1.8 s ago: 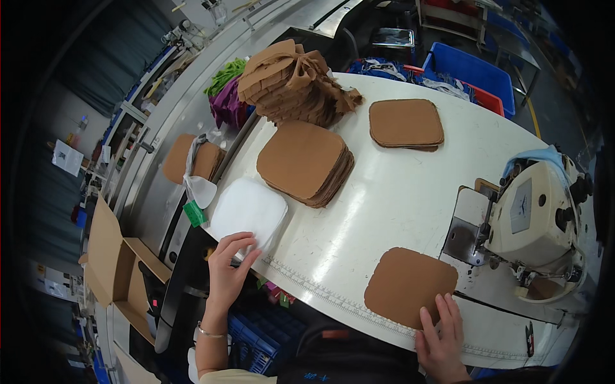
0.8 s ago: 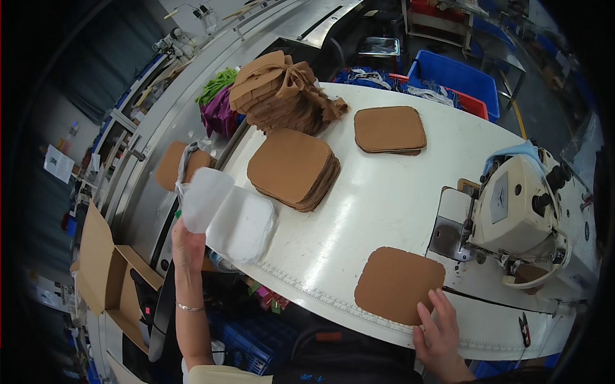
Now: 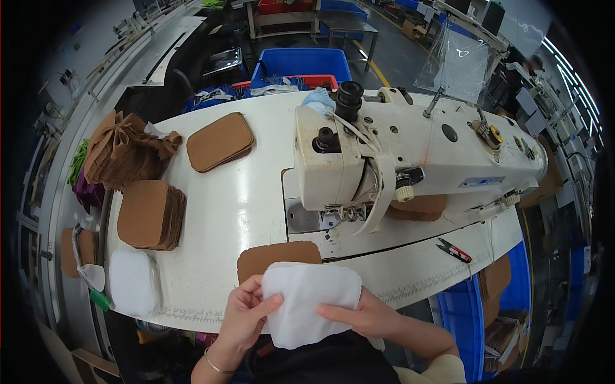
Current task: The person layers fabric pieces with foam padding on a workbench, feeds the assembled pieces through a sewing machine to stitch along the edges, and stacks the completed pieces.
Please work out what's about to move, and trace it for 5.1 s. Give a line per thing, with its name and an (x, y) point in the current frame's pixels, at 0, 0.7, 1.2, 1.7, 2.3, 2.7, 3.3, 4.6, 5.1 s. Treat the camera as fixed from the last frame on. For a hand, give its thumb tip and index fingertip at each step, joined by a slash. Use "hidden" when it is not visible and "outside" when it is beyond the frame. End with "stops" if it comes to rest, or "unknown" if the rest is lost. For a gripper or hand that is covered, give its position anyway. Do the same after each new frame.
white padding sheet: (309, 301) (292, 298) (344, 291) (311, 299) (282, 306) (275, 300) (270, 281) (281, 279) (281, 280)
white padding sheet: hidden (284, 302) (170, 280) (135, 286) stops
left hand: (272, 295)/(277, 278) (233, 296)/(235, 283) (125, 278)/(133, 279) (130, 268)/(120, 250) (249, 308)/(255, 296) (233, 304)/(227, 289) (238, 283)/(237, 269) (248, 285)/(248, 268) (250, 285)/(249, 269)
right hand: (321, 305)/(306, 297) (343, 288)/(325, 298) (395, 276)/(368, 278) (361, 277)/(334, 279) (324, 312)/(308, 306) (317, 322)/(314, 299) (329, 315)/(318, 299) (334, 306)/(323, 297) (336, 306)/(325, 298)

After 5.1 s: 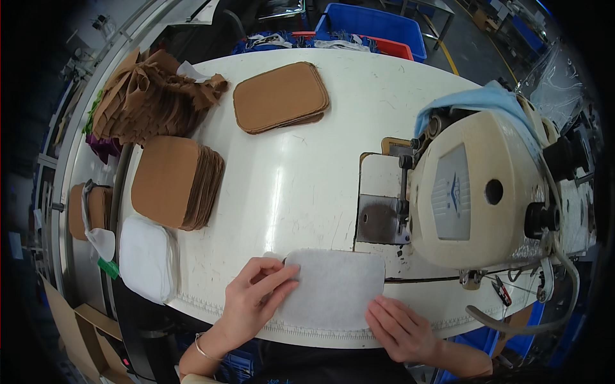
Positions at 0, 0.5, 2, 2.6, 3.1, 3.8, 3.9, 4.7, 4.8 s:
brown fabric piece: (165, 180) (165, 180) (162, 170) outside (221, 207) (418, 377) (422, 382) (330, 328) (332, 314)
thin grey-white sheet: hidden hidden (176, 191) (371, 383) (449, 279) hidden hidden hidden hidden
left hand: (292, 286)/(296, 268) (289, 285)/(290, 261) (167, 201)/(166, 203) outside (168, 235)/(172, 229) outside outside (340, 294)/(341, 285) (349, 278)/(350, 269)
right hand: (380, 325)/(373, 315) (368, 339)/(375, 309) (350, 321)/(347, 292) outside/(392, 379) (452, 290)/(457, 283) (441, 338)/(436, 330) (435, 364)/(421, 357) (361, 344)/(353, 327) (370, 332)/(361, 315)

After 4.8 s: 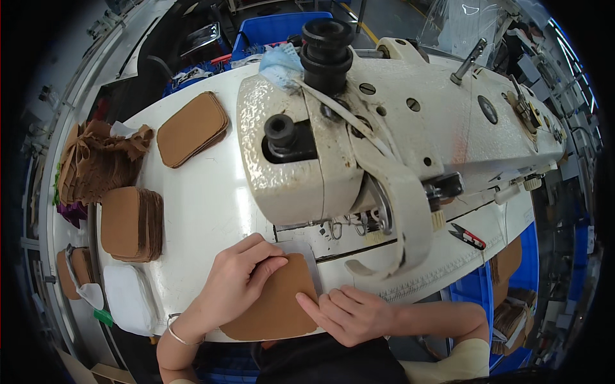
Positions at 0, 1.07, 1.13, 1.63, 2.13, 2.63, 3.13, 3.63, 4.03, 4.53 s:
brown fabric piece: (273, 300) (280, 298) (282, 297) (288, 284) (294, 274) (300, 263) (293, 266) (286, 269) (281, 272) (278, 230)
left hand: (283, 265)/(282, 257) (276, 264)/(282, 252) (279, 262)/(285, 249) (297, 252)/(305, 233) (300, 239)/(307, 218) (299, 268)/(305, 250) (282, 280)/(302, 259) (283, 281)/(302, 264) (245, 275)/(257, 246) (241, 250)/(240, 231)
right hand: (329, 313)/(307, 296) (344, 315)/(323, 291) (343, 314)/(322, 290) (330, 286)/(315, 272) (324, 280)/(313, 256) (332, 263)/(332, 251) (337, 288)/(328, 274) (338, 288)/(334, 279) (341, 280)/(342, 276) (352, 268)/(328, 252)

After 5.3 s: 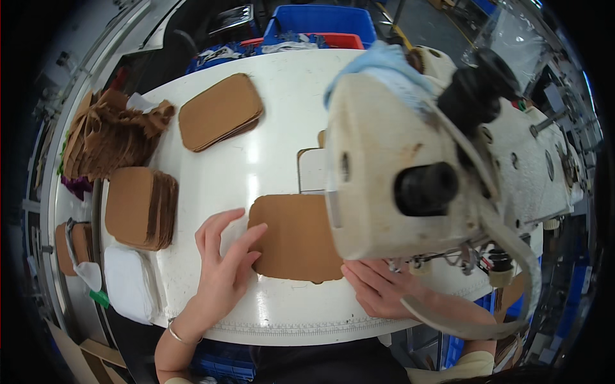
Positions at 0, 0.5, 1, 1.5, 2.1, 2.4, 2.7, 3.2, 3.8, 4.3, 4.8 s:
left hand: (243, 243)/(255, 226) (291, 286)/(302, 268) (296, 270)/(309, 252) (300, 273)/(304, 248) (293, 269)/(311, 259) (302, 263)/(319, 249) (309, 259)/(324, 241) (227, 264)/(236, 256) (306, 269)/(328, 257) (273, 277)/(293, 273) (309, 247)/(331, 237)
right hand: (371, 280)/(358, 268) (359, 287)/(356, 281) (351, 265)/(350, 257) (355, 259)/(357, 251) (358, 276)/(341, 261) (356, 271)/(343, 255) (354, 266)/(345, 253) (349, 265)/(349, 255) (346, 276)/(333, 260) (354, 274)/(340, 260) (351, 260)/(341, 240)

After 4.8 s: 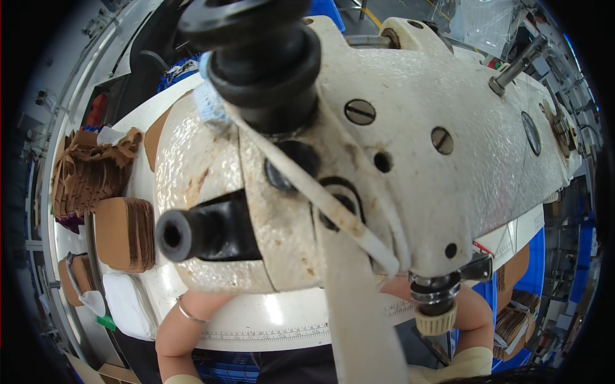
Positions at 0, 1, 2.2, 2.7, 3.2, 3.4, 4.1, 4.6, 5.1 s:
brown fabric piece: hidden (219, 287) (159, 139) stops
white padding sheet: (129, 305) (129, 305) (129, 305) (129, 305) (129, 305) (129, 305) (164, 326) (327, 346) (269, 313)
brown fabric piece: hidden (219, 287) (159, 139) stops
brown fabric piece: hidden (455, 207) (425, 205) (295, 290) (266, 285) stops
left hand: (283, 253)/(301, 241) (192, 301)/(199, 279) (260, 300)/(255, 267) (276, 315)/(271, 284) (135, 320)/(130, 316) (148, 331)/(131, 329) (205, 344)/(189, 328) (276, 366)/(286, 303) (228, 316)/(222, 307)
right hand: (332, 260)/(320, 240) (355, 254)/(337, 243) (445, 177)/(449, 160) (327, 320)/(321, 295) (323, 321)/(306, 304) (323, 317)/(309, 296) (285, 351)/(265, 317) (336, 335)/(319, 326) (323, 338)/(310, 318)

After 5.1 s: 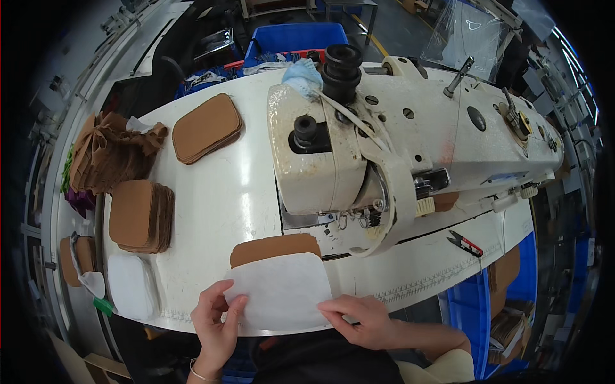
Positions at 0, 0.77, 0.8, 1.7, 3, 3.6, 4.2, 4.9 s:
white padding sheet: (280, 292) (276, 280) (276, 280) (274, 278) (281, 274) stops
left hand: (239, 296)/(234, 286) (239, 281)/(237, 267) (239, 281)/(236, 267) (239, 281)/(237, 265) (247, 277)/(244, 258) (269, 291)/(251, 247) (151, 244)/(143, 235) (144, 238)/(142, 232)
right hand: (328, 319)/(318, 295) (333, 309)/(321, 293) (337, 309)/(324, 292) (337, 310)/(324, 294) (334, 311)/(330, 295) (298, 303)/(293, 252) (322, 292)/(311, 259) (315, 294)/(301, 267)

